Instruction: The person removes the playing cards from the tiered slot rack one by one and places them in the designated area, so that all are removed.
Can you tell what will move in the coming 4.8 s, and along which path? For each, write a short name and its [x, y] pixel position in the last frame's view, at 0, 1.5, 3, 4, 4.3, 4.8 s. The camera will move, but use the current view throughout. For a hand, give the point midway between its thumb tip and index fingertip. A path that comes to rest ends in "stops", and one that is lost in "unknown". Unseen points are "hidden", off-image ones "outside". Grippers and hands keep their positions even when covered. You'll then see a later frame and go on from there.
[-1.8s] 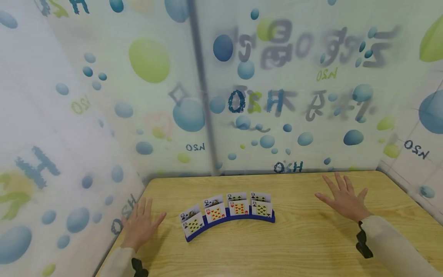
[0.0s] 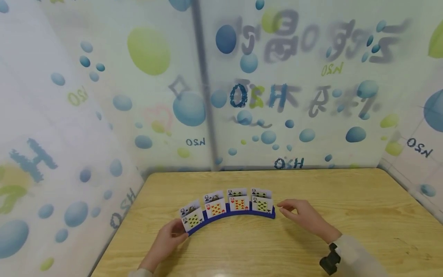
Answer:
eight of clubs card: [262, 205] [262, 206] [268, 205] [285, 201] [289, 199] [289, 193]
right hand: [275, 208] [267, 210] [273, 207] [290, 203] [294, 201] [293, 195]

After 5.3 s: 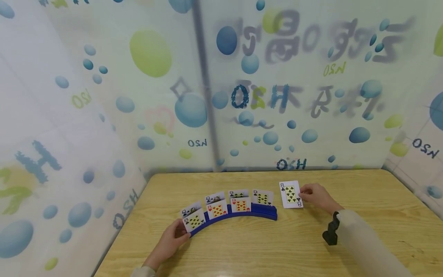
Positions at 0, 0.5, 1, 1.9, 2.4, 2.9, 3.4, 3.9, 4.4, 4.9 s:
right hand: [296, 195] [296, 195] [296, 195] [296, 194] [288, 191] [274, 197] [269, 207] stops

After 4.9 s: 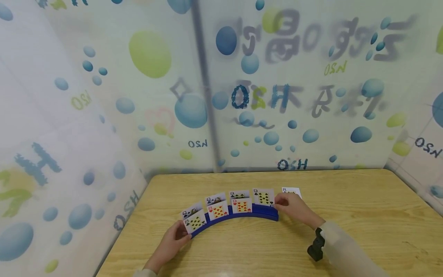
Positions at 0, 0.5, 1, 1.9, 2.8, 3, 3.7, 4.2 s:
nine of spades card: [264, 198] [262, 196] [263, 192] [281, 189] [308, 189] [311, 189] [314, 195] [314, 197]
right hand: [270, 206] [268, 203] [271, 199] [289, 196] [315, 197] [319, 198] [323, 203] [323, 204]

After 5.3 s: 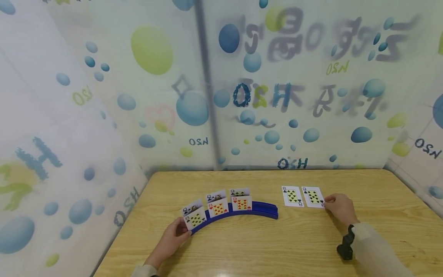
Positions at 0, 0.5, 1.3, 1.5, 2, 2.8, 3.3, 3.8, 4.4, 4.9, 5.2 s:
ten of hearts card: [242, 203] [242, 203] [242, 203] [242, 203] [242, 203] [242, 204] [242, 204] [242, 204] [245, 203] [255, 202] [263, 198]
right hand: [322, 203] [317, 198] [275, 195] [266, 198] [252, 203] [249, 207] [249, 209] [249, 207] [252, 206] [261, 205] [269, 202]

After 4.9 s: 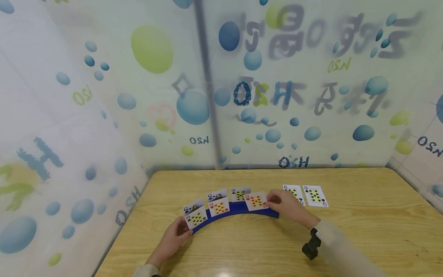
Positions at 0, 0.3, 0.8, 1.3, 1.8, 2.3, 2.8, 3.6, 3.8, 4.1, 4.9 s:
ten of hearts card: [256, 201] [264, 197] [280, 188] [303, 184] [320, 183] [331, 185] [336, 190] [338, 196] stops
right hand: [262, 204] [270, 201] [286, 193] [308, 191] [326, 191] [337, 187] [344, 190] [347, 199] stops

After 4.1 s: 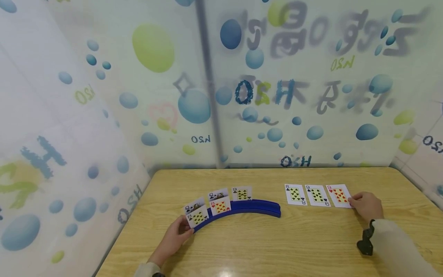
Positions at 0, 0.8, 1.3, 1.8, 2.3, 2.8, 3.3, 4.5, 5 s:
right hand: [349, 200] [350, 199] [342, 188] [312, 181] [280, 183] [257, 192] [250, 198] stops

